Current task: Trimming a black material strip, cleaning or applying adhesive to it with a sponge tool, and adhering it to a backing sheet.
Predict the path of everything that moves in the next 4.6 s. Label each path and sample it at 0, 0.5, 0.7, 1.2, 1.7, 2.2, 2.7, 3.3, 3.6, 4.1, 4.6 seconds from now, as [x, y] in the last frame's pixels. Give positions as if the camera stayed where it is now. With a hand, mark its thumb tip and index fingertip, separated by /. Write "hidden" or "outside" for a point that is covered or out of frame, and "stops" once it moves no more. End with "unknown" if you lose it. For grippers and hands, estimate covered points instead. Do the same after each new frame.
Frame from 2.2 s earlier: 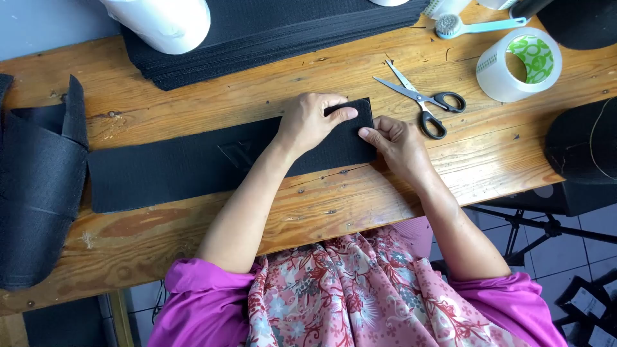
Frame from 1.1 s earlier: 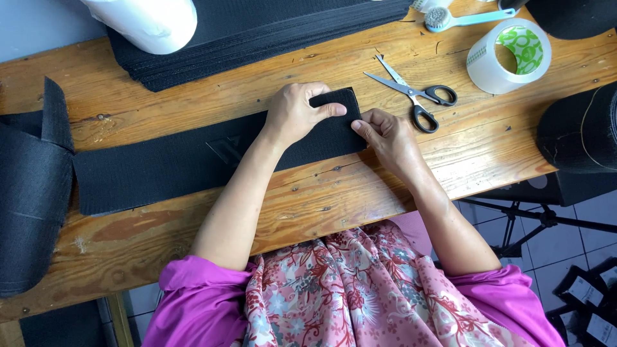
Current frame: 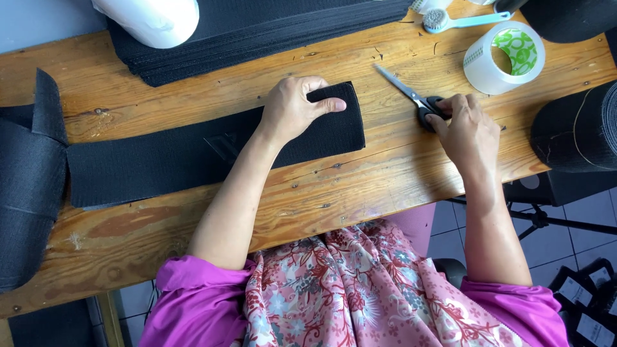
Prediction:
black-handled scissors: [416, 99] [406, 110] [384, 130] [392, 104] [383, 104] [379, 150] [367, 163] [364, 148] stops
left hand: [346, 100]/[329, 100] [348, 104]/[329, 105] [348, 102]/[329, 105] [346, 102]/[327, 104] [343, 104]/[324, 104] [342, 94]/[318, 99] [343, 94]/[320, 99] [341, 96]/[318, 101] [343, 100]/[321, 103] [345, 107]/[325, 110] [347, 111]/[328, 117]
right hand: [429, 121]/[445, 109] [393, 140]/[394, 135] [372, 158]/[374, 157] [357, 131]/[369, 118] [352, 129]/[364, 118] [371, 172]/[367, 170] [369, 188]/[362, 192] [364, 168]/[358, 175] [364, 164]/[359, 172] [361, 169]/[361, 176] [359, 167]/[363, 174]

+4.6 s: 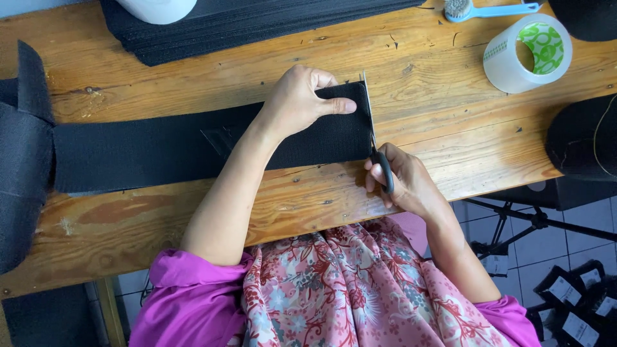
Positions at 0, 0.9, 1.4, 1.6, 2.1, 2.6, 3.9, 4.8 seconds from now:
left hand: [360, 105]/[338, 110] [356, 107]/[319, 107] [356, 107]/[315, 104] [358, 110]/[313, 102] [356, 110]/[313, 103] [359, 113]/[318, 106] [359, 114]/[319, 107] [357, 113]/[314, 104]

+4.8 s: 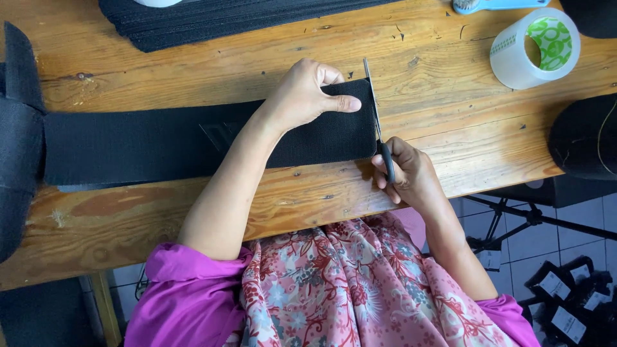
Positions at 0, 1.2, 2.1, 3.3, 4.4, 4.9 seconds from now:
black-handled scissors: [378, 129] [424, 122] [386, 120] [387, 120] [392, 120] [397, 124]
left hand: [362, 106]/[318, 96] [360, 112]/[346, 110] [357, 113]/[346, 109] [358, 113]/[345, 111] [366, 116]/[320, 97] [363, 122]/[321, 98]
right hand: [373, 157]/[384, 167] [410, 160]/[404, 155] [381, 153]/[391, 156] [385, 154]/[396, 154] [400, 157]/[407, 155] [405, 157]/[419, 154]

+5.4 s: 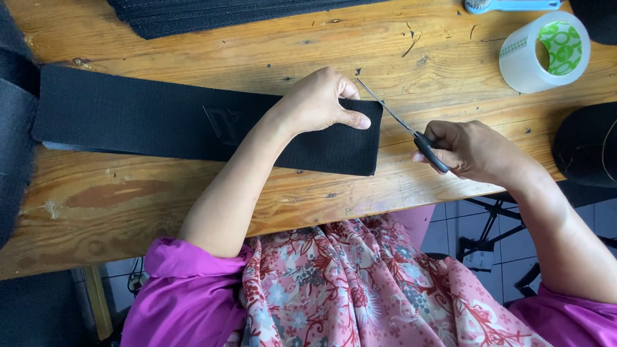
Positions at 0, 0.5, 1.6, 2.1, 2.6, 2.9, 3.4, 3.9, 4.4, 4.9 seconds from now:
black fabric strip with logo: [207, 124] [207, 121] [232, 127] [229, 128] [217, 135] [212, 142] [212, 141] [213, 137] [214, 138] [229, 135]
black-handled scissors: [407, 127] [430, 96] [402, 87] [450, 105] [415, 63] [404, 40] [403, 49] [408, 62] [405, 65] [415, 40]
left hand: [367, 127]/[330, 98] [369, 118]/[330, 97] [377, 90]/[360, 91] [369, 75]/[349, 78] [355, 47]/[335, 53] [338, 33]/[304, 48] [328, 32]/[310, 38] [334, 38]/[316, 47] [328, 38]/[313, 46] [338, 21]/[319, 33]
right hand: [414, 159]/[439, 155] [420, 127]/[438, 133] [417, 113]/[430, 103] [396, 126]/[409, 104] [373, 88]/[399, 66] [364, 70]/[389, 43] [359, 73]/[385, 47] [361, 81]/[385, 54] [362, 82]/[386, 57] [369, 67]/[395, 40]

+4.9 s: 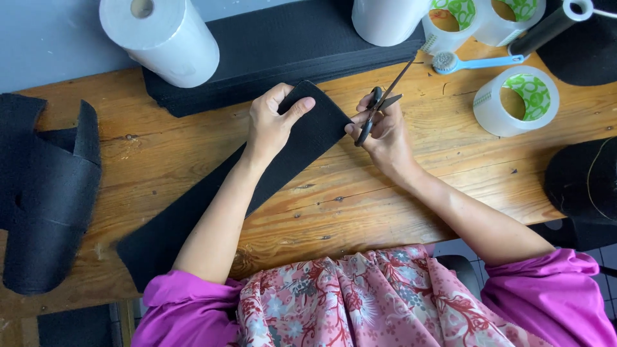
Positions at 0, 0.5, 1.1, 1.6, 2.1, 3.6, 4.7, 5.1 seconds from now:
black fabric strip with logo: [231, 188] [224, 191] [221, 189] [215, 185] [224, 184] [212, 180] [206, 186] [215, 187]
black-handled scissors: [380, 103] [366, 109] [365, 105] [348, 115] [362, 107] [350, 135] [347, 149] [383, 113]
left hand: [313, 96]/[301, 105] [299, 105]/[290, 105] [296, 108]/[279, 108] [286, 95]/[270, 98] [305, 106]/[290, 80] [320, 111]/[315, 109] [320, 112]/[318, 118] [337, 128]/[328, 130]
right hand: [346, 126]/[364, 105] [334, 127]/[353, 105] [331, 129]/[348, 105] [325, 138]/[334, 121] [331, 122]/[344, 113] [339, 165]/[343, 157] [341, 176]/[340, 176] [341, 138]/[356, 121]

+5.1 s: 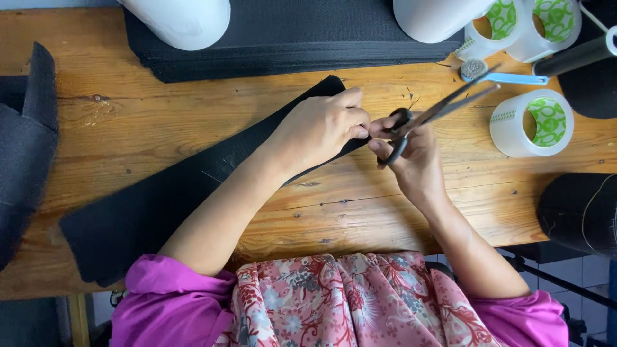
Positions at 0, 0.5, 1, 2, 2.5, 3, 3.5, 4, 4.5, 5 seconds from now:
black fabric strip with logo: [214, 179] [224, 173] [234, 172] [239, 165] [243, 153] [241, 149] [236, 151] stops
black-handled scissors: [416, 122] [406, 104] [410, 103] [417, 100] [421, 98] [418, 99] [411, 99] [409, 100] stops
left hand: [367, 133]/[355, 132] [361, 110]/[367, 36] [332, 87]/[314, 94] [332, 86]/[325, 69] [258, 117]/[259, 111] [259, 111]/[262, 102] [253, 108]/[256, 99] [252, 111]/[255, 101] stops
right hand: [365, 141]/[383, 125] [371, 122]/[389, 106] [375, 121]/[393, 107] [376, 115]/[394, 104] [380, 108]/[400, 101] [377, 110]/[397, 104] [373, 113]/[394, 106] [372, 117]/[395, 108] [370, 120]/[392, 109] [369, 121]/[389, 111]

